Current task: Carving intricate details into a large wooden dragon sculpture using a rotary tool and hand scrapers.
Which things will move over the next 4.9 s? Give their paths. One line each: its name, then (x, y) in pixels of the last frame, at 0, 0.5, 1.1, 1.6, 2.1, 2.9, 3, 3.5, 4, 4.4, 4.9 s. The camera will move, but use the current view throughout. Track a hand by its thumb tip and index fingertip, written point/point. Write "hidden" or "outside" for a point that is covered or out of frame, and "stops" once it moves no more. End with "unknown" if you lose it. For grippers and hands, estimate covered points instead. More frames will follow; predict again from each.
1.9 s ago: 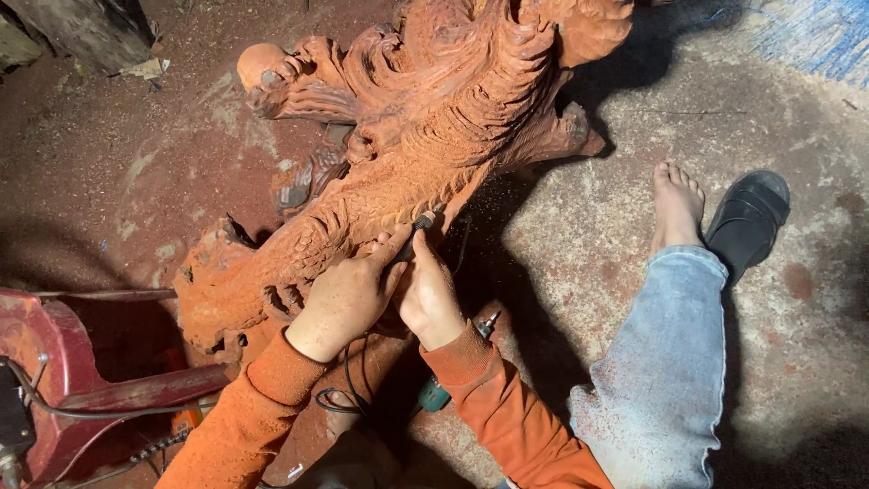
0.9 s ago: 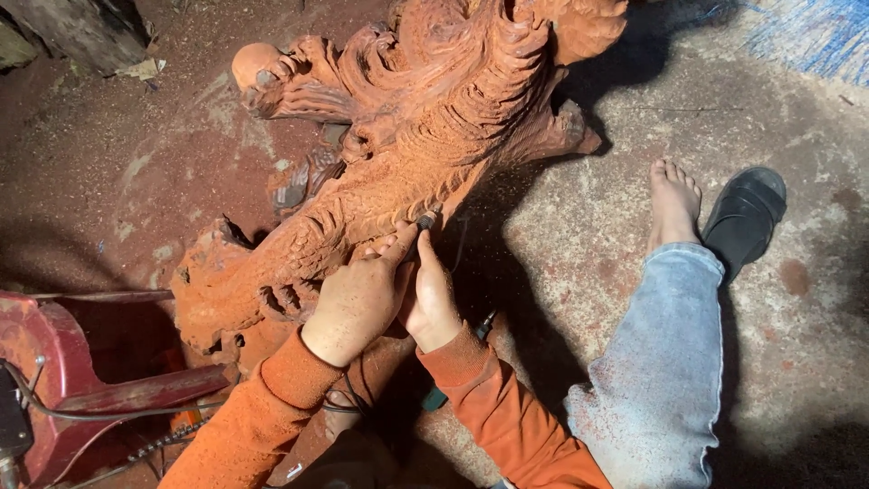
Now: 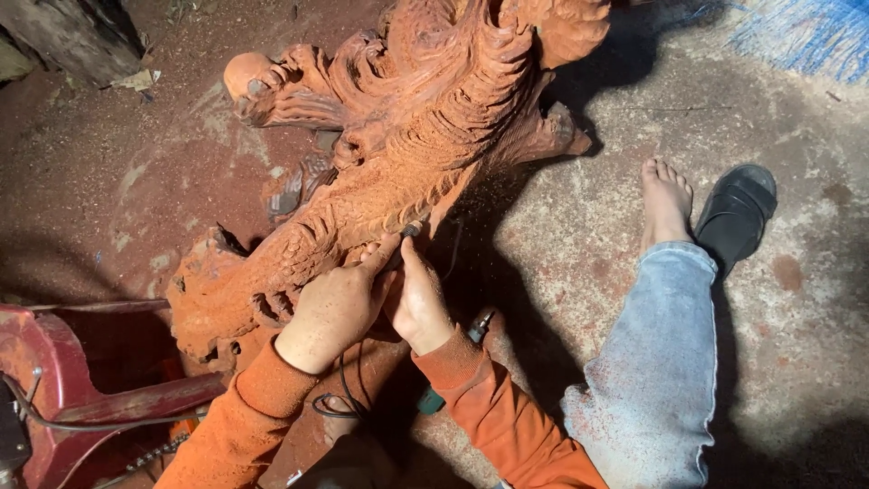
black rotary carving handpiece: (395, 255) (414, 250) (417, 242) (410, 243) (406, 242) (414, 243) (416, 238) (421, 249) (425, 245) (420, 248) (418, 250)
left hand: (386, 280)/(389, 243) (412, 270)/(411, 232) (420, 266)/(416, 228) (415, 265)/(412, 225) (406, 266)/(403, 227) (417, 259)/(414, 218) (417, 262)/(412, 220) (417, 279)/(412, 234) (411, 284)/(417, 223) (416, 283)/(412, 228) (416, 284)/(408, 231)
right hand: (407, 235)/(382, 232) (420, 229)/(401, 231) (424, 221)/(398, 221) (417, 221)/(395, 223) (411, 223)/(397, 226) (417, 222)/(399, 223) (418, 221)/(399, 221) (424, 230)/(402, 236) (429, 220)/(404, 230) (417, 225)/(397, 234) (405, 231)/(391, 235)

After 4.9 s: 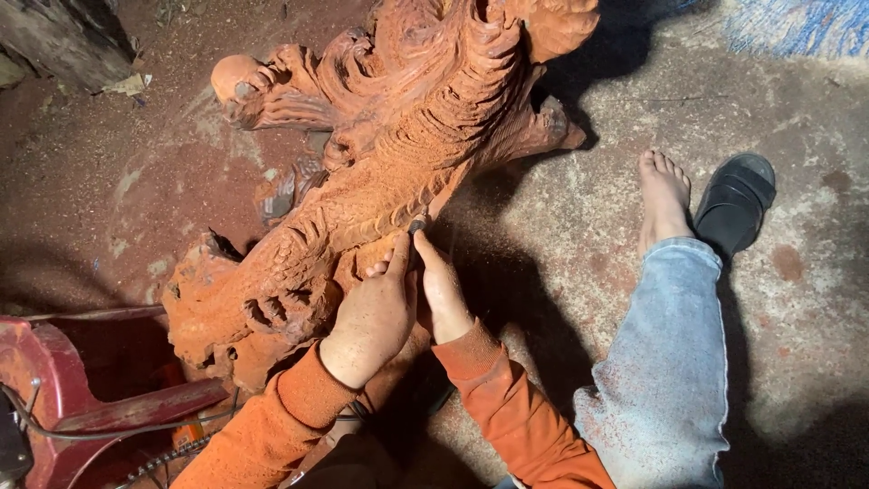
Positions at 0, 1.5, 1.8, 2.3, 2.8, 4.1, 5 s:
black rotary carving handpiece: (413, 253) (356, 273) (386, 251) (371, 245) (372, 246) (352, 263) (348, 224)
left hand: (411, 288)/(402, 233) (345, 298)/(351, 255) (377, 282)/(376, 235) (359, 282)/(383, 234) (349, 293)/(381, 236) (348, 286)/(352, 245) (323, 262)/(324, 226)
right hand: (399, 234)/(385, 238) (367, 243)/(351, 245) (391, 222)/(368, 230) (403, 217)/(376, 231) (410, 218)/(379, 232) (376, 228)/(357, 232) (388, 210)/(361, 214)

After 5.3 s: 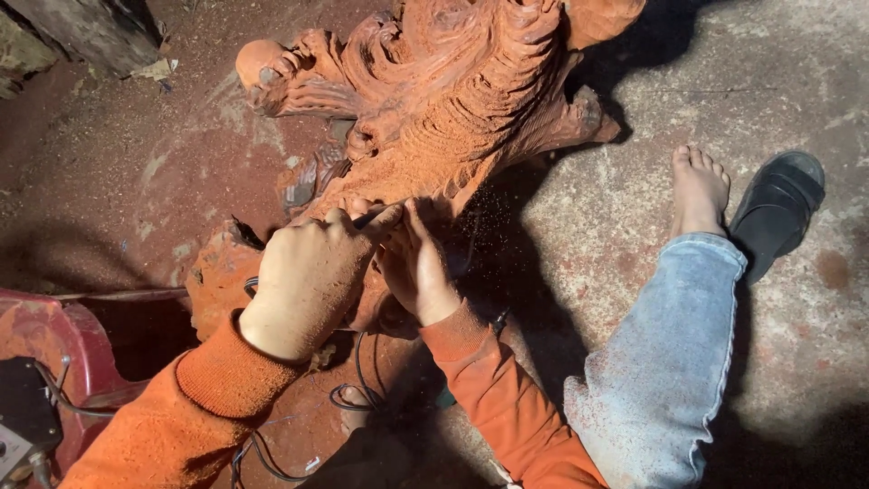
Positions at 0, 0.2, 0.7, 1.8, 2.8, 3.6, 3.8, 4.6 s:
black rotary carving handpiece: (367, 219) (364, 225) (352, 250) (354, 324) (325, 254) stops
left hand: (340, 267)/(338, 234) (330, 264)/(330, 244) (337, 284)/(356, 251) (339, 356)/(341, 300) (289, 262)/(271, 284) (303, 272)/(291, 267) (307, 270)/(291, 267) (306, 281)/(288, 276)
right hand: (408, 196)/(379, 195) (407, 195)/(377, 200) (390, 215)/(369, 217) (367, 289)/(361, 305) (353, 234)/(338, 252) (358, 235)/(333, 247) (361, 235)/(336, 249) (355, 233)/(330, 245)

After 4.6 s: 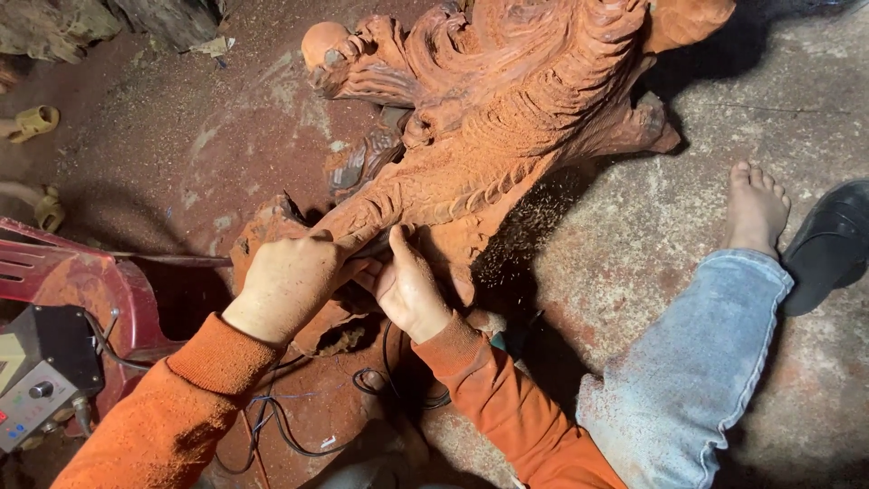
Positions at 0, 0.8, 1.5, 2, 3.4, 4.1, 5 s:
left hand: (350, 267)/(333, 261) (344, 262)/(338, 246) (351, 262)/(335, 255) (349, 256)/(342, 244) (335, 271)/(323, 260) (337, 267)/(332, 251) (332, 275)/(315, 271)
right hand: (399, 225)/(372, 234) (396, 222)/(368, 232) (395, 221)/(375, 231) (388, 224)/(364, 237) (386, 226)/(362, 242) (386, 229)/(362, 246) (380, 231)/(360, 249)

